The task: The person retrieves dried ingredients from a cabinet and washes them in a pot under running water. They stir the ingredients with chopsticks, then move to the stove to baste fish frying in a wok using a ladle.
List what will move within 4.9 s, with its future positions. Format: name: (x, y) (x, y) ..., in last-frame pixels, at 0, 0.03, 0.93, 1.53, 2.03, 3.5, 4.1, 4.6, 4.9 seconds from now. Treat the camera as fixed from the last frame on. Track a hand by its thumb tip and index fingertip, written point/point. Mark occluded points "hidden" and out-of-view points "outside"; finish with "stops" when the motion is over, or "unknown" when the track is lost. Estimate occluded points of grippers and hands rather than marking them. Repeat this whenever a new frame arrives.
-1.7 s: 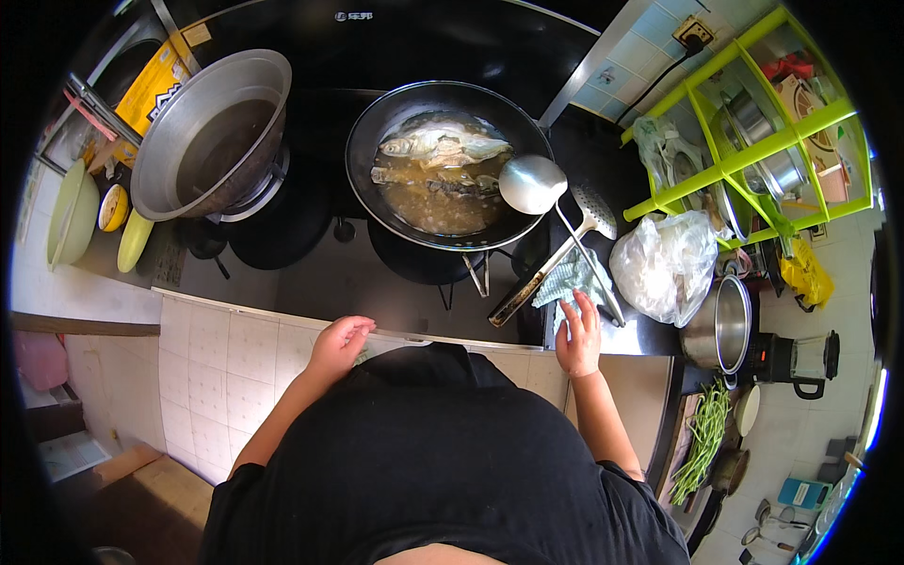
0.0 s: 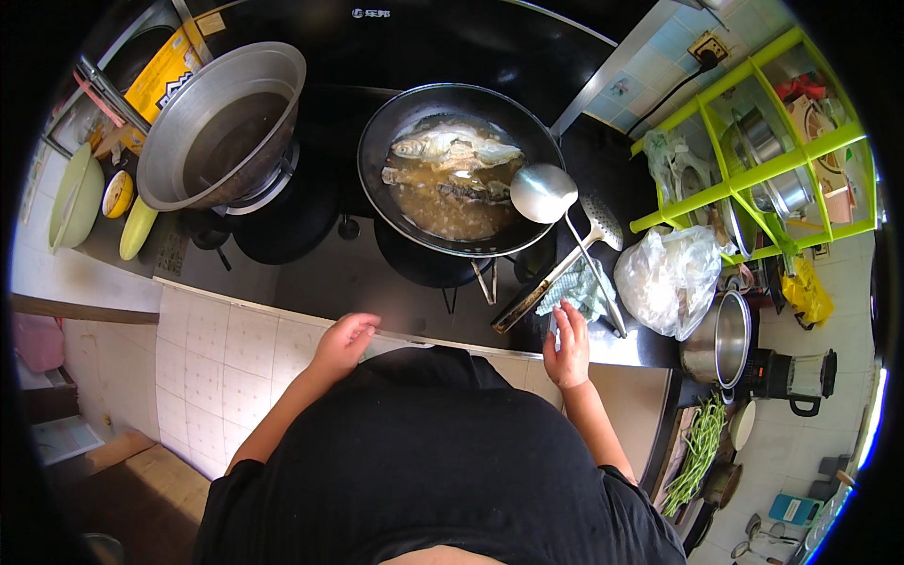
left hand: (373, 332)/(378, 318) (375, 333)/(379, 315) (378, 313)/(387, 304) (342, 318)/(350, 308) (324, 182)/(316, 140) unknown
right hand: (553, 334)/(555, 310) (549, 336)/(554, 309) (523, 332)/(519, 323) (515, 326)/(510, 312) (535, 306)/(533, 284) (456, 368)/(456, 352) (427, 362)/(421, 345) (424, 362)/(419, 345) (420, 359)/(414, 342)

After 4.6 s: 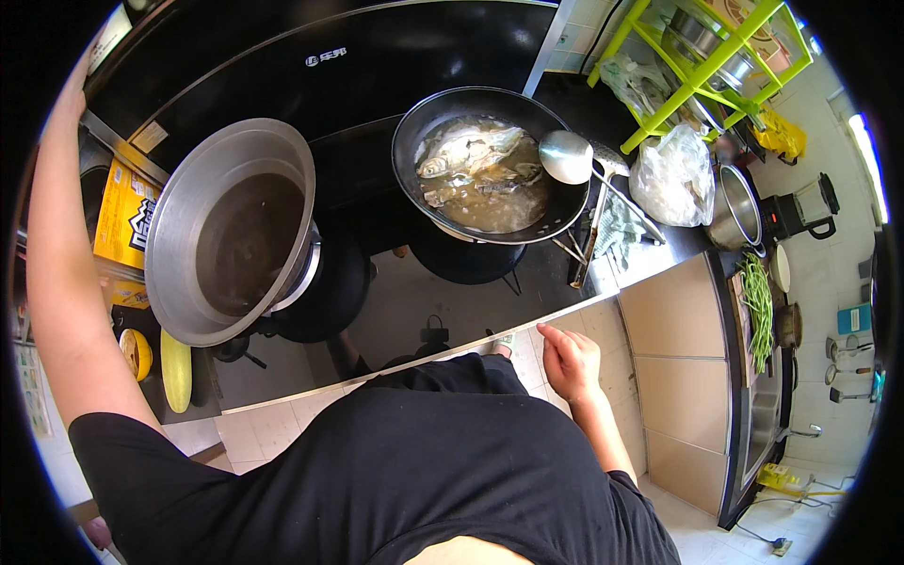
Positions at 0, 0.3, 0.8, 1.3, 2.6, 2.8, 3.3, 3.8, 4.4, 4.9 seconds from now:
long-handled steel ladle: (600, 179) (600, 179) (600, 179) (600, 179) (600, 179) (600, 179) (600, 179) (600, 179) (600, 179) (581, 180)
right hand: (549, 341)/(541, 328) (545, 340)/(536, 329) (552, 319)/(544, 312) (555, 275)/(540, 286) (564, 252)/(559, 274) (570, 261)/(563, 284) (578, 278)/(568, 302) (588, 259)/(583, 283) (609, 230)/(602, 247) (647, 223)/(650, 209)

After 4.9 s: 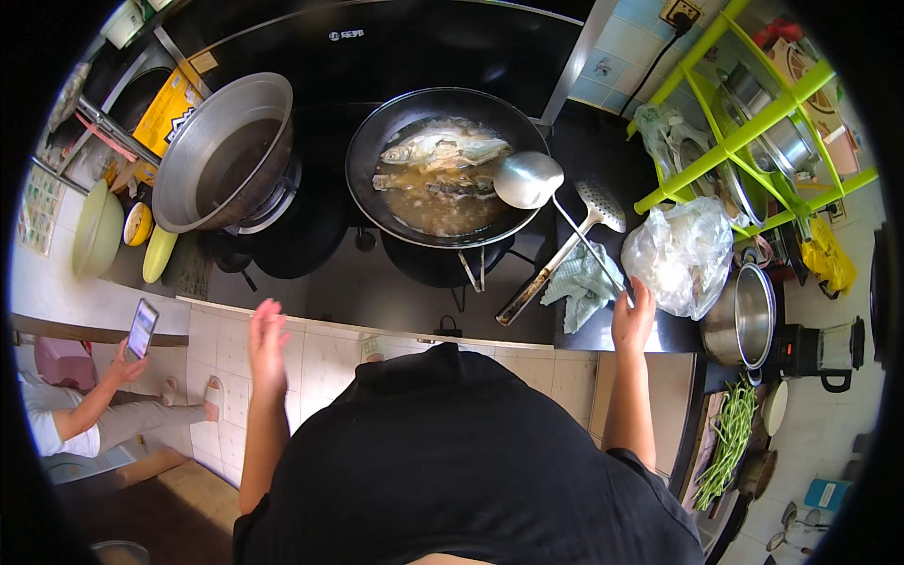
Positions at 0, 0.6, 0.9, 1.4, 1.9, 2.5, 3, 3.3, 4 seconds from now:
long-handled steel ladle: (568, 220) (558, 221) (561, 236) (568, 208) (514, 229) (477, 232) (457, 171) (516, 131) (529, 229)
left hand: (268, 315)/(269, 300) (335, 307)/(338, 291) (377, 320)/(383, 311) (406, 316)/(417, 311) (376, 299)/(388, 297) (366, 308)/(376, 304) (356, 307)/(365, 303) (354, 306)/(363, 301) (370, 315)/(377, 309)
right hand: (624, 293)/(634, 279) (616, 310)/(625, 296) (604, 330)/(616, 326) (583, 357)/(582, 355) (598, 373)/(612, 357) (590, 359)/(592, 349) (570, 292)/(568, 287) (607, 290)/(622, 263) (629, 321)/(636, 300)

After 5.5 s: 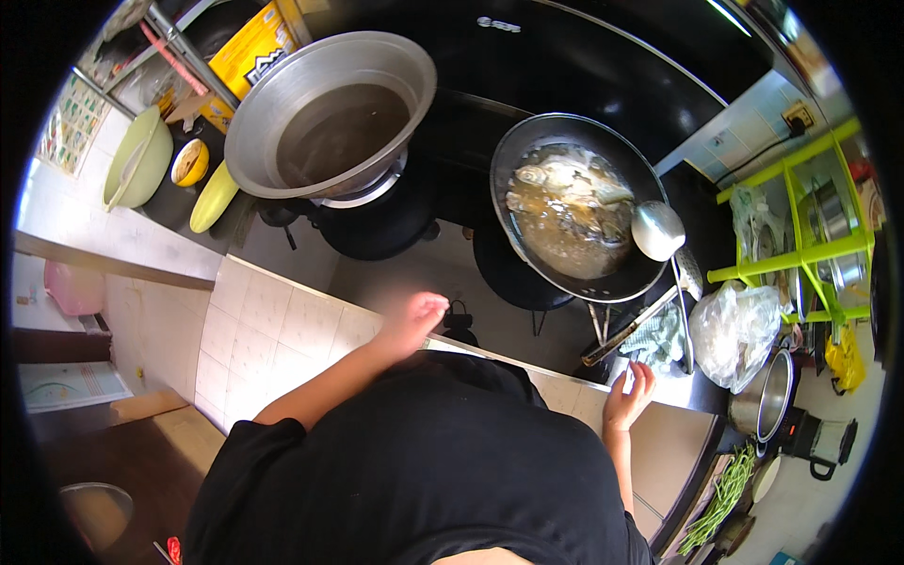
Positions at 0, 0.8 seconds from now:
left hand: (439, 312)/(443, 303) (395, 275)/(401, 274)
right hand: (626, 374)/(634, 364) (545, 404)/(549, 398)

